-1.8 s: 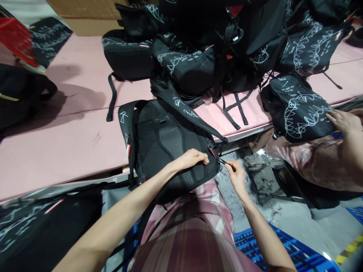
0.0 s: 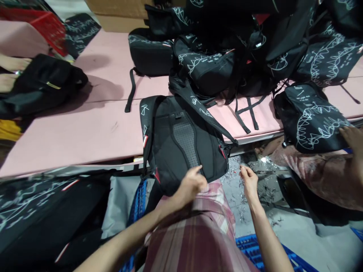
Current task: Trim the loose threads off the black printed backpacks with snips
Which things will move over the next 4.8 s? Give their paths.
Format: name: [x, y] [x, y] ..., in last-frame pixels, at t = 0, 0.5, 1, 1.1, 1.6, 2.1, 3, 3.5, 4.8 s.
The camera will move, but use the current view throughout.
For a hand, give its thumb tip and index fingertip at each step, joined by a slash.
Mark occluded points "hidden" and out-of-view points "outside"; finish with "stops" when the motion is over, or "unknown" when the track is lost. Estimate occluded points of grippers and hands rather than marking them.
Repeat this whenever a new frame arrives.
black printed backpack: [183, 144] [183, 144] [183, 144] [183, 144] [180, 147] [175, 148] [176, 150] [176, 152] [175, 145]
small thread snips: [243, 165] [244, 172] [230, 164] [231, 165] [229, 164] [223, 160] [168, 117] [193, 142] [210, 103]
right hand: [242, 169]/[240, 167] [244, 171]/[243, 169] [223, 165]/[227, 161] [224, 165]/[228, 161] [221, 164]/[223, 161] [215, 160]/[218, 157] [171, 116]/[165, 115] [199, 139]/[181, 133] [200, 108]/[203, 109]

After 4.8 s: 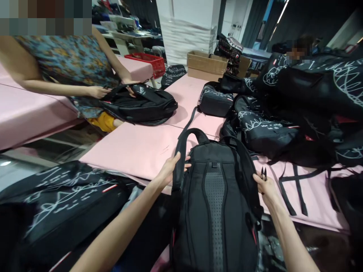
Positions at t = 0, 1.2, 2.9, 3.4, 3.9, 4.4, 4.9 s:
black printed backpack: [216, 208] [215, 208] [215, 202] [213, 204] [206, 216] stops
small thread snips: [264, 175] [258, 185] [271, 216] [278, 227] [194, 218] [190, 211] [191, 209]
left hand: [182, 153]/[188, 157] [179, 167]/[184, 170] [173, 192]/[174, 199] [168, 212]/[167, 208] [176, 194]/[179, 204] [183, 197]/[183, 208] [184, 197]/[185, 208]
right hand: [251, 176]/[252, 174] [257, 190]/[253, 179] [264, 212]/[262, 207] [264, 218]/[273, 210] [197, 220]/[197, 212] [193, 212]/[190, 208] [194, 212]/[192, 207]

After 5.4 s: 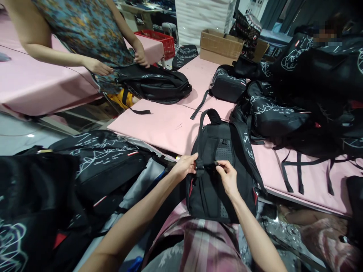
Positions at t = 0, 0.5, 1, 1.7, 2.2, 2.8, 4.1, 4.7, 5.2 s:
small thread snips: [219, 165] [214, 176] [230, 174] [211, 182] [212, 182] [212, 182] [264, 198] [288, 186] [281, 187]
left hand: [200, 154]/[199, 162] [202, 155]/[198, 165] [206, 159]/[200, 170] [206, 159]/[202, 169] [206, 159]/[202, 170] [207, 159]/[202, 169] [205, 164]/[199, 172] [200, 164]/[204, 166] [200, 163]/[205, 166]
right hand: [217, 167]/[216, 165] [206, 174]/[205, 172] [218, 174]/[219, 180] [214, 183]/[213, 182] [215, 183]/[212, 183] [214, 184]/[212, 183] [258, 193]/[255, 194] [276, 182]/[271, 187] [270, 181]/[268, 184]

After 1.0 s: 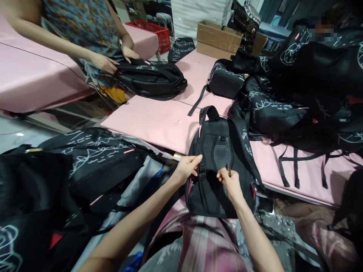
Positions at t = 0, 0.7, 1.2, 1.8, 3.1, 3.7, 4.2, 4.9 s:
black printed backpack: [220, 166] [220, 166] [220, 166] [221, 165] [216, 169] [218, 170] [217, 169] [213, 166]
small thread snips: [229, 171] [210, 178] [210, 179] [210, 179] [262, 193] [285, 181] [278, 182] [261, 211]
left hand: [204, 156]/[199, 167] [204, 156]/[200, 166] [205, 156]/[201, 166] [205, 156]/[201, 166] [203, 161]/[197, 168] [198, 161]/[202, 163] [199, 160]/[203, 163] [189, 195]/[188, 181]
right hand: [217, 171]/[217, 177] [213, 180]/[211, 179] [213, 179]/[211, 180] [212, 181]/[210, 179] [256, 189]/[253, 189] [274, 177]/[269, 182] [268, 176]/[266, 180] [253, 212]/[250, 208]

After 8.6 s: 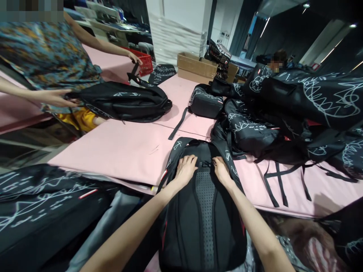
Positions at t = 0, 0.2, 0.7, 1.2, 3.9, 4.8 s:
black printed backpack: [204, 208] [204, 212] [205, 212] [196, 205] hidden hidden
black printed backpack: [315, 98] [315, 98] [315, 98] [315, 98] [315, 108] hidden
small thread snips: [214, 163] [216, 175] [217, 190] [226, 207] [256, 181] [270, 201]
left hand: [196, 167]/[199, 159] [194, 175]/[197, 174] [189, 186]/[197, 182] unknown
right hand: [214, 164]/[210, 158] [216, 176]/[213, 174] [217, 190]/[211, 185] [227, 204]/[226, 191] [255, 182]/[254, 180] [281, 200]/[268, 195]

